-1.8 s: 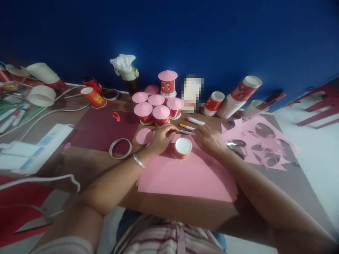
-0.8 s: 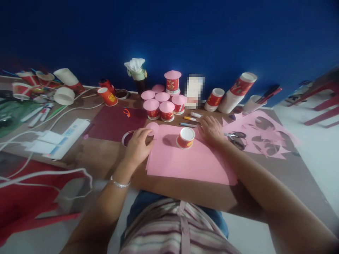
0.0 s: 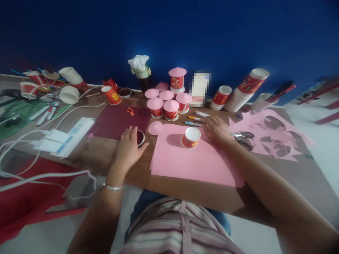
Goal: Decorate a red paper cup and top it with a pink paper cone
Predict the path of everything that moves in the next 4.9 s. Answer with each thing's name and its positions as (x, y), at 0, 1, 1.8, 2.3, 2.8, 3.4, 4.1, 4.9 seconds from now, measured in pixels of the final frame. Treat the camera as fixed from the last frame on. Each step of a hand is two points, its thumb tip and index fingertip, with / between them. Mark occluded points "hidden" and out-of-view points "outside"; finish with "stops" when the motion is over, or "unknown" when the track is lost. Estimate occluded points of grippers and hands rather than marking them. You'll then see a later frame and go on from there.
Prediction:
white glue tube: (202, 114) (202, 114) (202, 114) (202, 113) (203, 115) (207, 112) (199, 118) (201, 124)
left hand: (146, 142)/(138, 127) (157, 166)/(160, 171) (182, 123)/(181, 120) (182, 123)/(181, 120) (195, 121)/(195, 114) (185, 125)/(187, 123) (194, 122)/(193, 114) (197, 127)/(196, 121)
right hand: (204, 124)/(201, 121) (204, 124)/(200, 119) (208, 113)/(208, 114) (206, 115)/(205, 114) (205, 115)/(199, 115) (215, 111)/(211, 113) (206, 117)/(202, 117) (209, 129)/(206, 128)

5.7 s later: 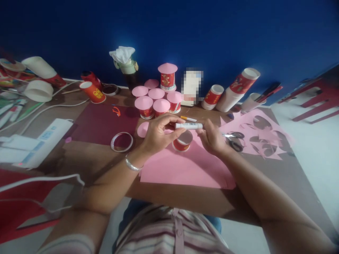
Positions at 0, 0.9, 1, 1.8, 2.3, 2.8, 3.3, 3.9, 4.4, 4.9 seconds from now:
white glue tube: (189, 126) (188, 128) (188, 127) (188, 129) (186, 128) (207, 117) (197, 126) (198, 122) (196, 124) (197, 125)
left hand: (186, 129)/(185, 123) (186, 132)/(185, 125) (186, 132)/(185, 125) (185, 131)/(184, 126) (183, 131)/(183, 126) (187, 147)/(183, 113) (186, 150)/(182, 131) (183, 146)/(182, 130) (185, 148)/(181, 130) (185, 148)/(181, 130)
right hand: (199, 130)/(197, 132) (200, 125)/(197, 135) (198, 128)/(196, 132) (195, 133)/(192, 132) (194, 130)/(196, 139) (213, 113)/(211, 114) (194, 126)/(198, 124) (198, 119)/(200, 118) (188, 128)/(195, 125) (187, 128)/(193, 125)

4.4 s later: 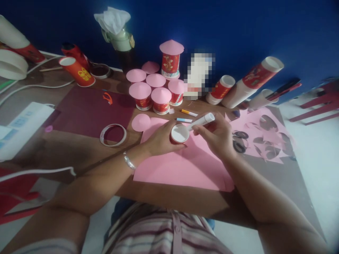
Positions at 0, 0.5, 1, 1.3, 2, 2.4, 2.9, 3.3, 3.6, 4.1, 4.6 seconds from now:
right hand: (191, 126)/(200, 123) (190, 126)/(197, 123) (191, 126)/(198, 123) (191, 125)/(198, 124) (190, 125)/(198, 124) (188, 124)/(197, 123) (188, 123)/(197, 121) (188, 124)/(196, 122) (189, 122)/(195, 121) (187, 123)/(193, 122) (185, 123)/(191, 123)

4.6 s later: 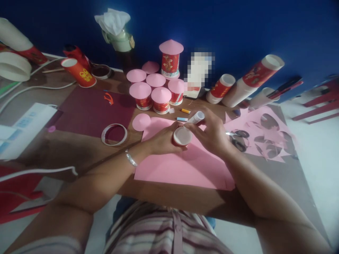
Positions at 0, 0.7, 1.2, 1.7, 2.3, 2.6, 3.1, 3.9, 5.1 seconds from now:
white glue tube: (195, 119) (191, 118) (185, 117) (185, 119) (183, 123) (179, 122) (182, 128) (175, 126) (193, 130)
left hand: (188, 149)/(187, 130) (188, 148)/(188, 133) (187, 149)/(188, 133) (187, 148)/(190, 137) (187, 148)/(189, 137) (187, 147)/(188, 139) (187, 147)/(190, 135) (185, 145)/(186, 140) unknown
right hand: (185, 122)/(191, 122) (181, 122)/(186, 120) (178, 122)/(182, 119) (177, 125)/(180, 121) (176, 128)/(179, 125) (173, 127)/(176, 125) (175, 132)/(178, 129) (169, 132)/(171, 129) (183, 133)/(189, 129)

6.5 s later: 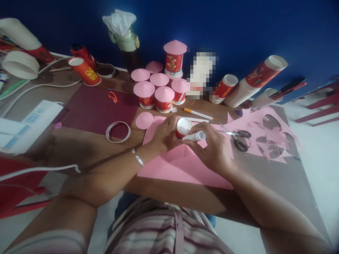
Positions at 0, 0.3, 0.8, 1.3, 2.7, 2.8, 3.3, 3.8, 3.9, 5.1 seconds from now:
white glue tube: (195, 137) (209, 130) (208, 126) (207, 128) (208, 129) (208, 130) (212, 125) (211, 123) (209, 122) (208, 126)
left hand: (191, 138)/(181, 125) (191, 138)/(182, 124) (192, 140)/(182, 123) (192, 139)/(182, 123) (191, 139)/(181, 123) (192, 139)/(181, 123) (189, 139)/(189, 120) (190, 142)/(185, 123) stops
right hand: (185, 139)/(190, 135) (195, 131)/(200, 129) (195, 128)/(201, 125) (194, 129)/(202, 127) (197, 129)/(204, 127) (195, 132)/(202, 129) (199, 127)/(206, 123) (198, 125)/(205, 122) (197, 124)/(204, 122) (196, 127)/(203, 125)

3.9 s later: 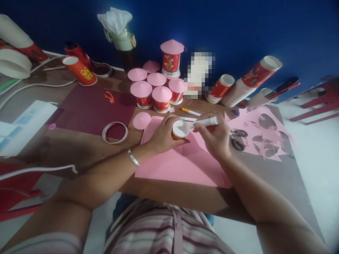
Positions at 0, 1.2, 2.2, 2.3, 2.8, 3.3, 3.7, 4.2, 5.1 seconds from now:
left hand: (188, 142)/(182, 123) (188, 141)/(181, 124) (188, 145)/(184, 124) (188, 144)/(184, 124) (188, 144)/(184, 124) (188, 144)/(184, 124) (189, 144)/(183, 124) (191, 146)/(187, 115) (188, 143)/(191, 129)

